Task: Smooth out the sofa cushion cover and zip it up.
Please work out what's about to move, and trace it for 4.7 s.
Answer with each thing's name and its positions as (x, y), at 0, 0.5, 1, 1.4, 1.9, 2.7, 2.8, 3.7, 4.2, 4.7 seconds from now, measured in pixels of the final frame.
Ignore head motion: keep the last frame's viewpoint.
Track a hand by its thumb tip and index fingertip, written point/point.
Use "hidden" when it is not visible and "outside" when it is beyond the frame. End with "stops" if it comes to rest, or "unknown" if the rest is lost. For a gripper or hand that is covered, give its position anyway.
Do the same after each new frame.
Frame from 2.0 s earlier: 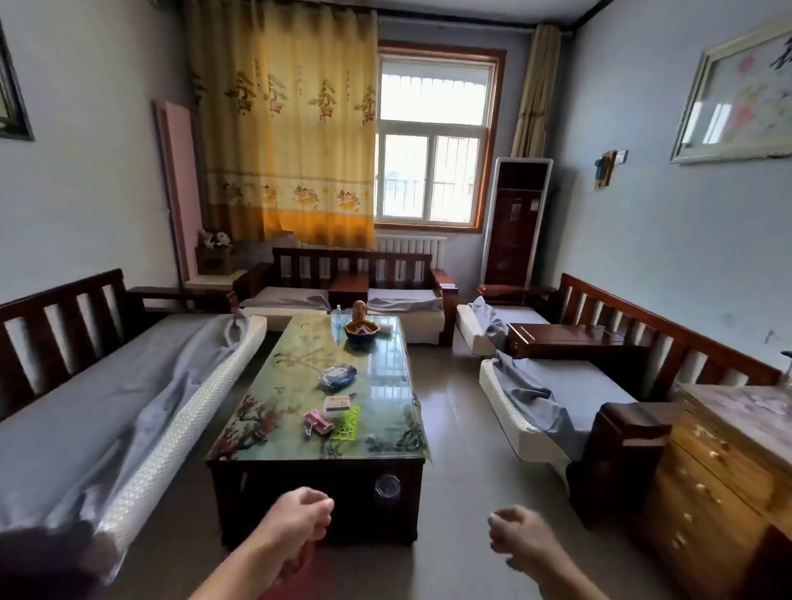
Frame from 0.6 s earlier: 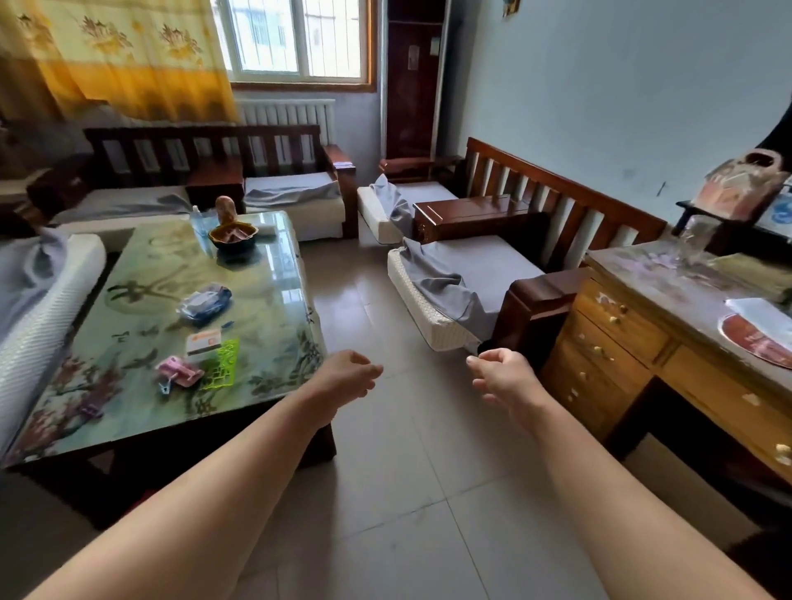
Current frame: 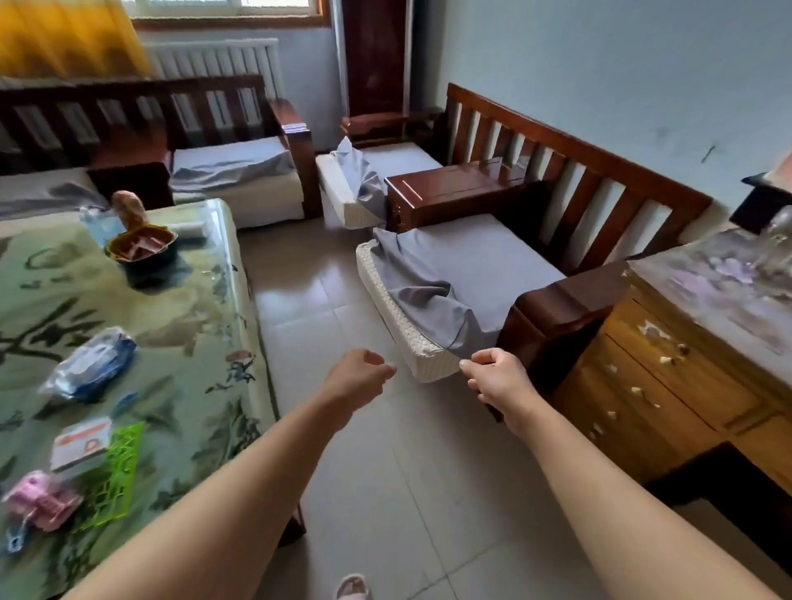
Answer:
sofa seat cushion with grey zippered cover: (455, 285) (455, 285) (455, 285) (459, 290) (452, 292) (458, 311) (458, 312) (457, 317) (456, 318) (457, 290)
left hand: (393, 364)/(390, 372) (425, 303)/(422, 304) (426, 325)/(425, 321) (432, 342)/(438, 337) (417, 349)/(419, 346) (408, 373)/(405, 375) (405, 373)/(404, 374) (411, 371)/(414, 363) (414, 367)/(407, 368) (413, 342)/(418, 327)
right hand: (454, 360)/(464, 359) (468, 312)/(475, 312) (454, 337)/(458, 333) (451, 354)/(450, 344) (443, 352)/(437, 353) (429, 380)/(425, 380) (429, 382)/(425, 378) (432, 385)/(432, 379) (427, 381)/(427, 381) (420, 347)/(427, 333)

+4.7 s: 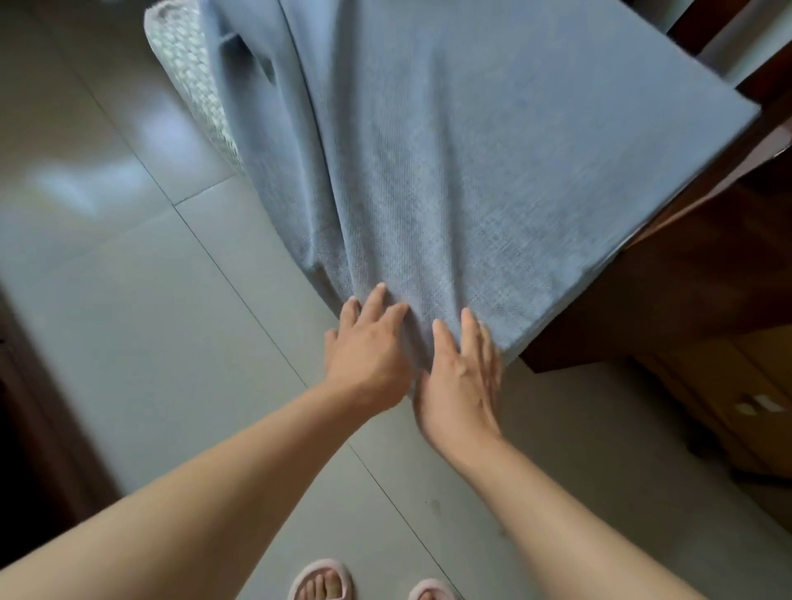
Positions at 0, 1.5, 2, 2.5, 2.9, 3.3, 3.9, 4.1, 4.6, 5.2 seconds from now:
sofa seat cushion with grey zippered cover: (458, 136) (409, 55) (374, 93) (332, 52) (325, 109) (350, 94) (325, 60) (323, 74) (325, 111) (320, 132)
left hand: (402, 349)/(403, 289) (217, 142)/(262, 125) (263, 141)/(272, 150) (230, 102)/(234, 123) (200, 140)/(203, 160) (214, 125)/(223, 151) (196, 122)/(233, 156) (212, 146)/(245, 168) (237, 186)/(264, 202) (250, 205)/(260, 199)
right hand: (428, 363)/(438, 310) (281, 196)/(336, 158) (277, 212)/(298, 175) (269, 178)/(258, 177) (237, 209)/(242, 208) (231, 214)/(258, 194) (225, 179)/(255, 190) (233, 205)/(258, 216) (260, 226)/(282, 234) (292, 247)/(298, 255)

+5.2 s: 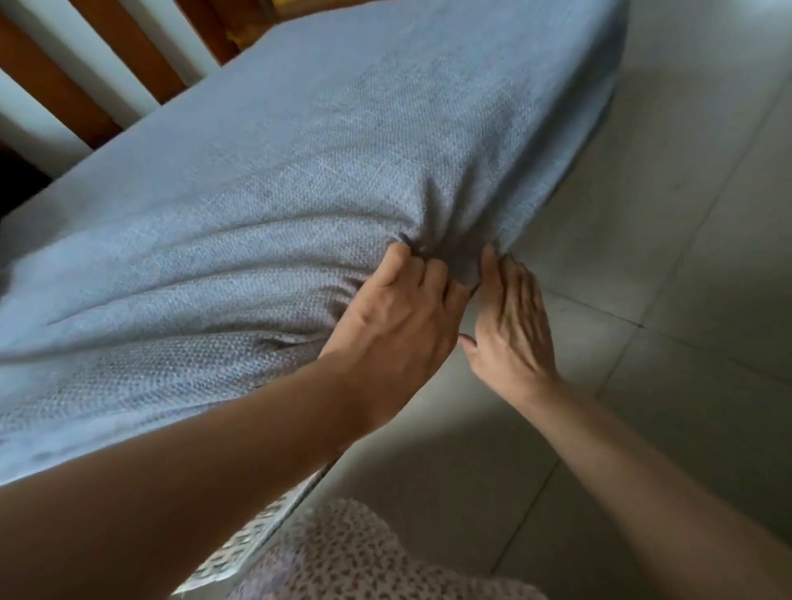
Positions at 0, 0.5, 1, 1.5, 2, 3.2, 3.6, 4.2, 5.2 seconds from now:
sofa seat cushion with grey zippered cover: (309, 223) (271, 220) (142, 169) outside outside outside outside outside outside
left hand: (440, 309)/(426, 292) (406, 298)/(404, 262) (256, 213)/(289, 132) (125, 121)/outside outside outside outside outside outside
right hand: (459, 341)/(493, 248) (448, 246)/(468, 204) (385, 117)/(354, 42) outside outside outside outside outside outside

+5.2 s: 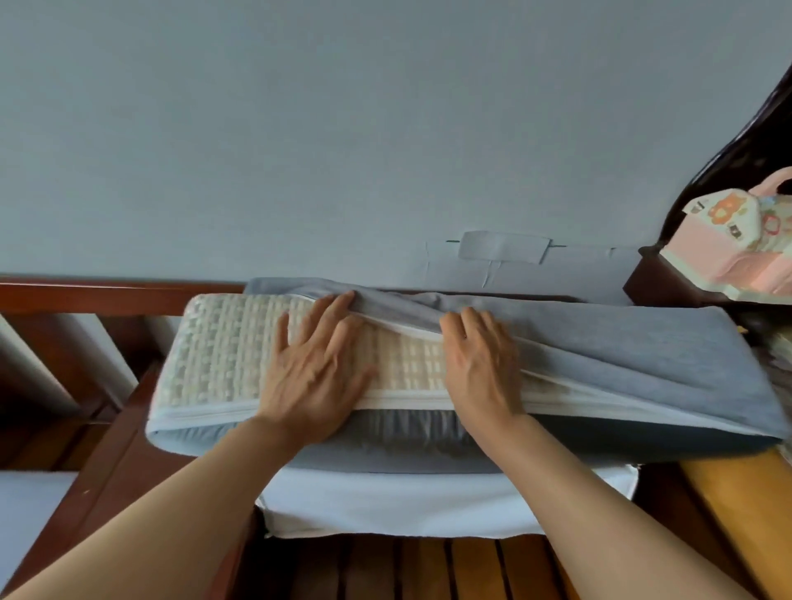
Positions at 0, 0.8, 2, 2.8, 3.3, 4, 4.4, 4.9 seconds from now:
sofa seat cushion with grey zippered cover: (452, 396) (419, 370) (360, 355) (338, 339) (351, 355) (362, 353) (364, 360) (377, 363)
left hand: (375, 363)/(359, 324) (321, 303)/(312, 280) (265, 272)/(251, 280) (228, 251)/(207, 289) (229, 382)/(214, 332) (226, 344)/(206, 301) (208, 334)/(195, 326) (284, 348)/(286, 285)
right hand: (466, 342)/(451, 336) (364, 315)/(357, 299) (294, 307)/(314, 271) (266, 289)/(288, 267) (233, 331)/(262, 318) (302, 322)/(278, 307) (309, 356)/(273, 340) (410, 359)/(388, 327)

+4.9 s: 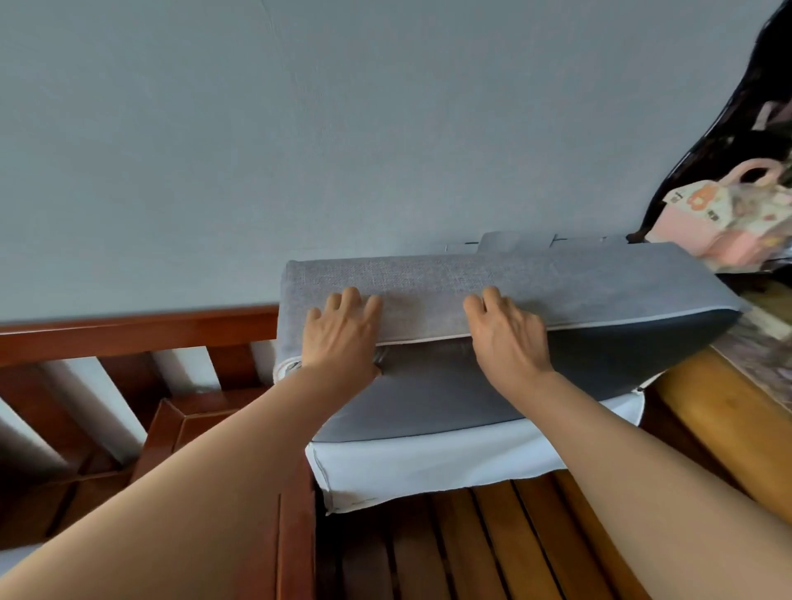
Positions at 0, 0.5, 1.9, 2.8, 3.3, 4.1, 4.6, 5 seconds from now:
sofa seat cushion with grey zippered cover: (483, 365) (511, 346) (623, 347) (570, 354) (555, 347) (620, 368) (642, 359) (663, 352)
left hand: (386, 363)/(377, 302) (539, 341)/(544, 288) (674, 342)/(697, 304) (657, 403)/(656, 378) (639, 414)/(637, 393) (731, 403)/(709, 384) (738, 372)/(764, 360) (764, 322)/(751, 324)
right hand: (505, 357)/(486, 330) (653, 338)/(640, 317) (749, 334)/(765, 337) (677, 381)/(680, 367) (632, 414)/(631, 410) (703, 372)/(701, 384) (712, 355)/(697, 356) (719, 354)/(717, 356)

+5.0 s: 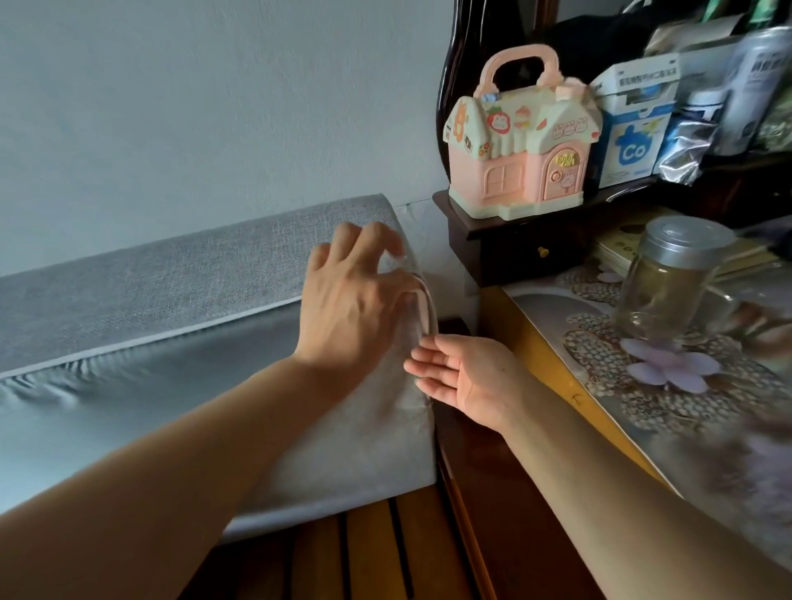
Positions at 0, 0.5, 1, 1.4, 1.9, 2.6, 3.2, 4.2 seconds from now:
sofa seat cushion with grey zippered cover: (223, 365) (233, 360) (231, 356) (230, 356) (230, 359) (178, 364) (112, 390) outside
left hand: (405, 287)/(410, 291) (409, 269)/(418, 275) (408, 271)/(414, 272) (410, 272)/(415, 273) (409, 274)/(416, 275) (300, 324)/(294, 321) (165, 386)/(155, 388) outside
right hand: (432, 342)/(416, 347) (452, 409)/(440, 400) (431, 401)/(425, 394) (432, 409)/(427, 407) (449, 373)/(437, 379) (432, 262)/(424, 283) (326, 281)/(323, 304) outside

